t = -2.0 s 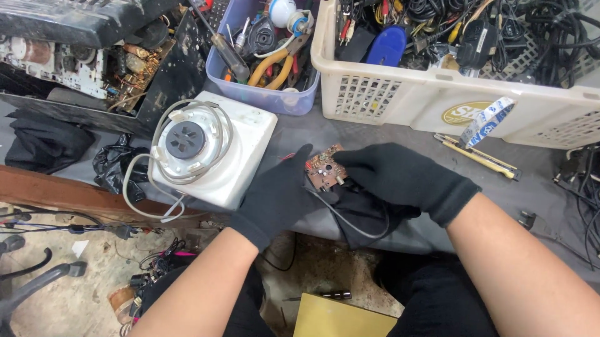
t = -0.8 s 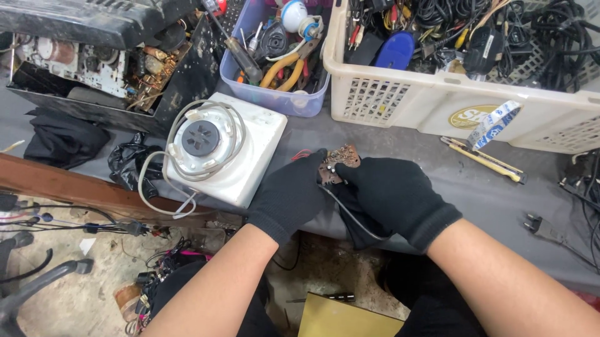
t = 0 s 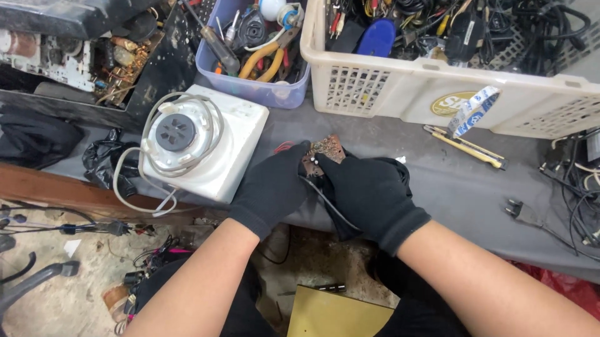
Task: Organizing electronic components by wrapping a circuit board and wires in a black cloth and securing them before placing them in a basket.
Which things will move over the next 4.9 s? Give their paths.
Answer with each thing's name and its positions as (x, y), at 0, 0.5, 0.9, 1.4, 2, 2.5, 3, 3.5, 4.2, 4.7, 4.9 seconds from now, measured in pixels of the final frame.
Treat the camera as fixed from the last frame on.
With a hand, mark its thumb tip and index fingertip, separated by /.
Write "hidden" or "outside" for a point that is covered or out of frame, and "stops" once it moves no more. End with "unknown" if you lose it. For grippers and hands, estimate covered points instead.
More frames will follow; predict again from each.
small brown circuit board with black cable: (322, 154) (323, 157) (321, 158) (322, 158) (316, 159) (316, 157) (318, 164) (318, 170) (312, 163) (304, 163) (307, 162)
black cloth: (345, 217) (343, 214) (355, 196) (358, 197) (357, 198) (359, 199) (352, 199) (353, 198) (356, 188) stops
left hand: (296, 179)/(308, 144) (303, 178)/(312, 147) (309, 173)/(317, 152) (312, 173)/(313, 149) (313, 171)/(314, 150) (318, 169)/(317, 149) (315, 165)/(315, 149) (320, 158)/(317, 150) (305, 148)/(299, 141) (298, 137)/(295, 135) (321, 152)/(315, 150)
right hand: (315, 179)/(316, 147) (324, 187)/(328, 169) (346, 172)/(332, 162) (340, 175)/(327, 167) (345, 168)/(323, 153) (336, 165)/(323, 156) (318, 163)/(300, 135) (332, 172)/(314, 147) (348, 164)/(340, 162) (338, 142)/(326, 143) (341, 148)/(329, 153)

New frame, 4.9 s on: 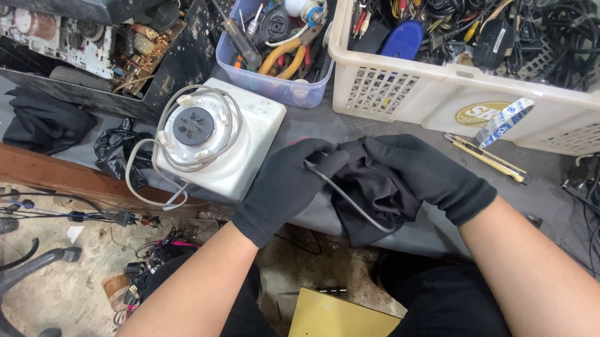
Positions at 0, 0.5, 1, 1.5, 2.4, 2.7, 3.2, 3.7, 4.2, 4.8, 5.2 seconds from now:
small brown circuit board with black cable: (326, 163) (332, 162) (337, 161) (337, 162) (339, 163) (338, 162) (339, 162) (339, 163) (335, 162) (334, 165) (343, 162)
black cloth: (371, 190) (363, 193) (374, 196) (356, 218) (356, 220) (354, 219) (356, 218) (371, 188) (376, 190) (353, 210) (362, 210)
left hand: (343, 153)/(336, 151) (340, 156)/(340, 146) (325, 150)/(324, 132) (335, 155)/(333, 135) (340, 167)/(336, 145) (341, 172)/(335, 148) (338, 179)/(331, 153) (335, 178)/(324, 150) (326, 174)/(323, 141) (329, 172)/(324, 144) (343, 174)/(327, 143)
right hand: (362, 151)/(348, 155) (354, 147)/(336, 160) (359, 139)/(348, 131) (346, 185)/(330, 151) (349, 191)/(330, 156) (348, 187)/(333, 153) (352, 190)/(346, 159) (323, 190)/(328, 161) (318, 204)/(317, 174) (345, 241)/(345, 178) (363, 206)/(353, 167)

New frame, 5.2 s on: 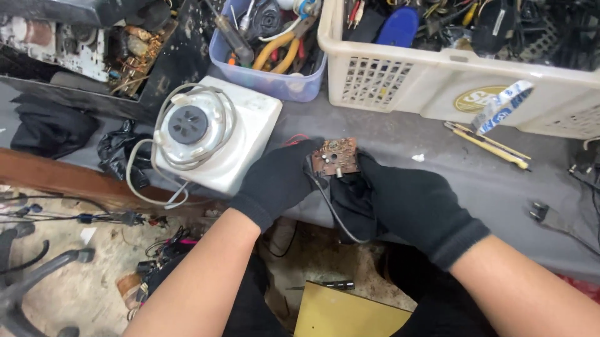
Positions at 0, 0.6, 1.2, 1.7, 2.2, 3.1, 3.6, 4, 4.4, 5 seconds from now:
small brown circuit board with black cable: (335, 157) (332, 157) (329, 136) (327, 117) (321, 151) (334, 186) (338, 182) (345, 183) (351, 183) (383, 174)
black cloth: (356, 204) (368, 201) (426, 209) (476, 204) stops
left hand: (335, 170)/(318, 139) (321, 180)/(319, 153) (327, 169)/(318, 142) (329, 153)/(307, 110) (335, 164)/(335, 118) (342, 133)/(328, 163) (345, 134)/(331, 170) (331, 140)/(329, 152) (354, 155)/(347, 147) (375, 218)/(366, 228)
right hand: (357, 200)/(345, 161) (372, 196)/(394, 181) (414, 182)/(402, 152) (392, 157)/(398, 118) (370, 156)/(343, 150) (373, 71)/(334, 92) (363, 78)/(326, 112) (328, 103)/(315, 133) (412, 58)/(373, 92) (515, 23)/(484, 105)

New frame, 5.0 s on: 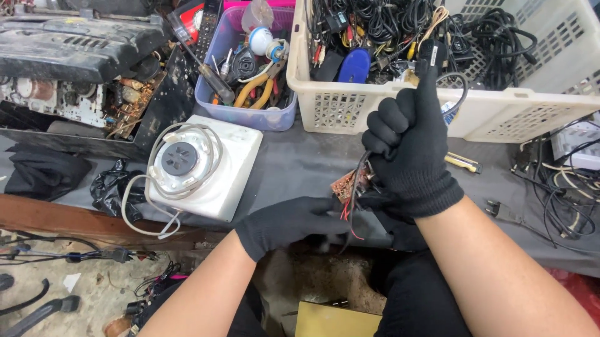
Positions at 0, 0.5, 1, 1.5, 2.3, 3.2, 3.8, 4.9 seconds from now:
small brown circuit board with black cable: (351, 185) (368, 181) (349, 203) (337, 197) (318, 192) (352, 180) hidden (344, 211)
left hand: (350, 225)/(345, 235) (305, 177)/(306, 196) (284, 154)/(300, 162) (274, 145)/(282, 135) (312, 152)/(310, 145) (330, 186)/(335, 183) (300, 174)/(304, 156) (281, 146)/(295, 143)
right hand: (428, 68)/(421, 126) (366, 94)/(357, 135) (290, 155)/(302, 173) (311, 130)/(302, 157) (341, 101)/(323, 131) (426, 74)/(399, 90) (307, 151)/(302, 155) (302, 158)/(307, 175)

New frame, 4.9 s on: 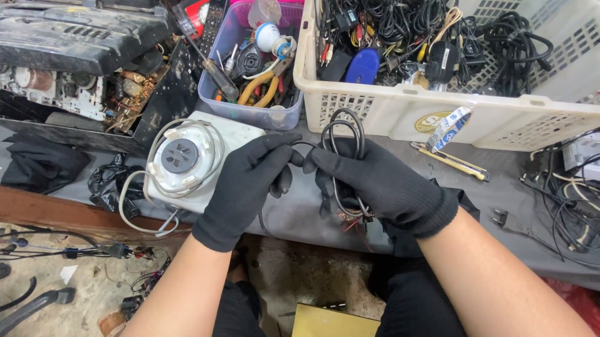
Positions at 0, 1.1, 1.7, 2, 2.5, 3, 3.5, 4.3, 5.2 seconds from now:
small brown circuit board with black cable: (351, 215) (341, 208) (334, 204) (331, 202) (331, 223) (313, 224) (331, 178) (320, 196) (338, 224)
left hand: (287, 145)/(302, 143) (312, 162)/(317, 158) (307, 168)/(307, 157) (296, 154)/(291, 135) (294, 155)/(294, 177) (275, 139)/(292, 150) (346, 227)/(350, 221) (320, 172)/(317, 168) (322, 195)/(346, 164)
right hand: (310, 159)/(313, 177) (325, 123)/(321, 153) (290, 151)/(288, 154) (310, 129)/(305, 162) (279, 206)/(287, 215) (269, 181)/(285, 205) (369, 94)/(353, 120) (292, 134)/(294, 162) (330, 212)/(316, 212)

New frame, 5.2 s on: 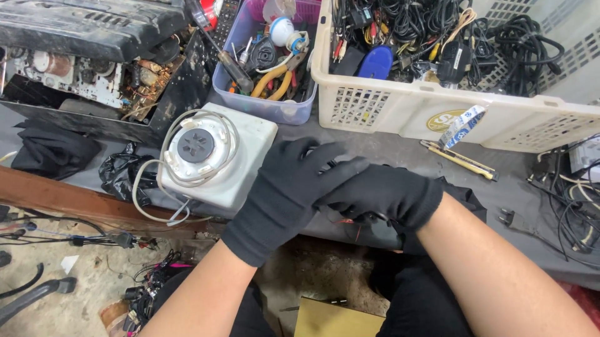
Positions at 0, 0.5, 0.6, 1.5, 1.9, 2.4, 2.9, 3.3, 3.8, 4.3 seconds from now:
small brown circuit board with black cable: (352, 217) (360, 219) (358, 219) (380, 218) (414, 223) (398, 200) (384, 187) (388, 186) (390, 200) (392, 217)
left hand: (337, 188)/(364, 157) (317, 197)/(322, 162) (320, 198)/(322, 164) (335, 200)/(334, 193) (370, 197)/(361, 196) (356, 181)/(339, 197) (346, 172)/(327, 165) (353, 177)/(338, 161) (346, 185)/(343, 184) (345, 188)/(337, 172)
right hand: (341, 206)/(328, 205) (337, 202)/(336, 195) (333, 198)/(330, 192) (326, 199)/(320, 182) (364, 202)/(356, 174) (471, 125)/(484, 113) (492, 104)/(482, 120) (479, 111)/(483, 111) (367, 199)/(357, 162) (360, 190)/(348, 183)

